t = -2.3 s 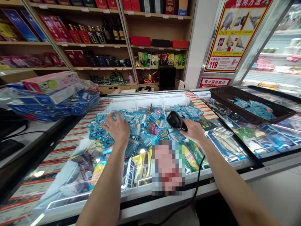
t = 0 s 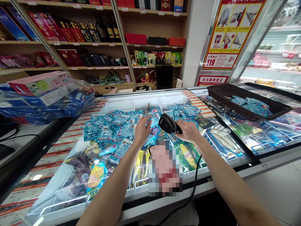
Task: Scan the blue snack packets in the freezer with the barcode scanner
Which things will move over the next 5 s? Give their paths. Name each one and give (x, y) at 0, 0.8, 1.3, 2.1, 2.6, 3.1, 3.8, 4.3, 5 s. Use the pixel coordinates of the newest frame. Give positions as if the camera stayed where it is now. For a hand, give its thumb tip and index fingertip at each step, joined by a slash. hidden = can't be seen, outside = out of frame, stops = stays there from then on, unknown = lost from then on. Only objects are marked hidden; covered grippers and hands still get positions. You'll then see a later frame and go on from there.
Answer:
black barcode scanner: (168, 124) (168, 124) (172, 120) (180, 114) (177, 115) (177, 116) (177, 116) (171, 120) (168, 124)
blue snack packet: (154, 116) (152, 118) (132, 114) hidden hidden hidden hidden hidden hidden
blue snack packet: hidden hidden hidden hidden hidden hidden (153, 125) (151, 118) (151, 118)
left hand: (151, 121)/(153, 115) (149, 121)/(150, 115) (129, 116)/(126, 110) (137, 118)/(135, 113) (166, 129)/(169, 122) (163, 129)/(161, 122) (153, 123)/(155, 121) (149, 121)/(144, 113) (149, 120)/(148, 115)
right hand: (176, 131)/(174, 125) (176, 132)/(175, 125) (179, 128)/(178, 121) (184, 122)/(186, 118) (182, 123)/(184, 119) (182, 123)/(184, 119) (181, 124)/(183, 119) (178, 128)/(178, 121) (175, 133)/(174, 125)

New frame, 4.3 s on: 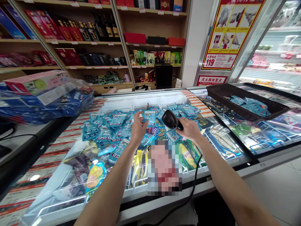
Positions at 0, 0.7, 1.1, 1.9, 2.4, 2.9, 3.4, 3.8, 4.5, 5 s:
black barcode scanner: (171, 120) (167, 124) (167, 124) (171, 120) (174, 118) (175, 116) (175, 116) (174, 117) (170, 122) (169, 124)
blue snack packet: (150, 117) (151, 118) (151, 118) (126, 115) hidden hidden hidden hidden hidden hidden
blue snack packet: hidden hidden hidden hidden hidden hidden (162, 114) (160, 112) (153, 116) (153, 116)
left hand: (148, 121)/(143, 113) (148, 120)/(148, 115) (148, 120)/(148, 115) (121, 114)/(116, 108) (135, 122)/(132, 117) (135, 120)/(135, 114) (161, 117)/(157, 114) (160, 117)/(154, 112) (150, 120)/(148, 114) (150, 120)/(147, 113)

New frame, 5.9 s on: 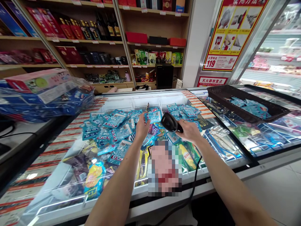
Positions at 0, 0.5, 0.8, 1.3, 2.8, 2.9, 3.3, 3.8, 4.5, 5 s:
black barcode scanner: (170, 122) (174, 119) (175, 118) (181, 114) (178, 115) (178, 115) (178, 116) (174, 119) (173, 120) (169, 124)
blue snack packet: (154, 116) (147, 117) (136, 118) (116, 121) stops
blue snack packet: hidden hidden hidden hidden (147, 116) (147, 115) (150, 114) (152, 115) stops
left hand: (150, 120)/(147, 113) (143, 119)/(139, 109) (139, 122)/(137, 112) (147, 125)/(153, 123) (153, 117)/(150, 113) (151, 116)/(149, 113) (150, 116)/(146, 114) unknown
right hand: (177, 130)/(176, 124) (180, 127)/(179, 120) (180, 126)/(181, 120) (185, 122)/(187, 117) (183, 123)/(185, 119) (183, 123)/(185, 119) (182, 124)/(184, 119) (180, 127)/(179, 120) (179, 128)/(178, 121) (176, 132)/(175, 125)

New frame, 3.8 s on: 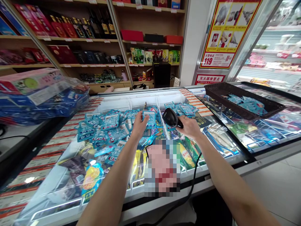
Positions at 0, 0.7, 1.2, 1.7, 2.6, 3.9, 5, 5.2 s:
black barcode scanner: (171, 118) (171, 119) (166, 124) (165, 125) (173, 116) (178, 113) (168, 123) (168, 123)
blue snack packet: (149, 114) (151, 116) (150, 114) (148, 114) (141, 118) hidden hidden hidden
right hand: (177, 126)/(177, 119) (177, 127)/(176, 119) (174, 131)/(173, 124) (174, 133)/(172, 126) (178, 125)/(179, 118) (182, 121)/(185, 117) (176, 130)/(175, 124) (175, 131)/(174, 124)

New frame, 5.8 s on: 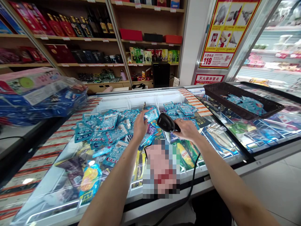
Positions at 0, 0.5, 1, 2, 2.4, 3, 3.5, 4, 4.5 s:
black barcode scanner: (167, 122) (168, 121) (173, 116) (185, 112) (187, 110) (186, 111) (183, 113) (181, 114) (169, 119)
blue snack packet: hidden hidden hidden hidden hidden hidden (162, 116) (155, 109) (150, 116)
left hand: (147, 120)/(149, 111) (147, 119)/(149, 110) (143, 123)/(146, 116) (145, 123)/(149, 119) (159, 117)/(159, 111) (173, 116)/(172, 109) (171, 118)/(162, 115) (153, 115)/(148, 108) (146, 119)/(144, 114)
right hand: (174, 131)/(173, 124) (175, 129)/(174, 122) (179, 125)/(179, 119) (190, 120)/(192, 115) (191, 118)/(193, 114) (190, 118)/(191, 113) (188, 121)/(189, 114) (187, 122)/(186, 114) (176, 126)/(175, 118)

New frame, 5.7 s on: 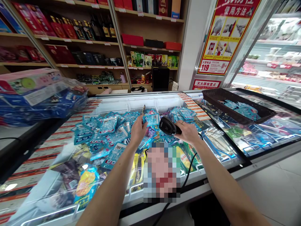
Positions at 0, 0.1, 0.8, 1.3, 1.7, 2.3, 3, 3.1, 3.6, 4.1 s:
black barcode scanner: (168, 126) (168, 126) (168, 126) (168, 126) (173, 121) (175, 120) (174, 119) (174, 119) (171, 123) (170, 126)
blue snack packet: (151, 119) (151, 119) (151, 119) (151, 119) (145, 117) hidden hidden hidden hidden hidden
blue snack packet: hidden hidden hidden hidden (166, 130) (166, 130) (166, 130) (164, 128) (154, 120) (155, 121)
left hand: (147, 123)/(145, 117) (147, 123)/(145, 117) (147, 123)/(145, 117) (146, 122)/(145, 117) (143, 121)/(139, 112) (154, 129)/(155, 126) (164, 133)/(160, 123) (163, 133)/(158, 122) (150, 123)/(149, 112) (150, 122)/(151, 116)
right hand: (175, 133)/(175, 126) (175, 133)/(175, 126) (175, 133)/(174, 126) (174, 134)/(175, 127) (178, 129)/(179, 122) (180, 127)/(181, 120) (179, 127)/(181, 121) (179, 127)/(180, 121) (177, 130)/(177, 122) (175, 132)/(175, 125)

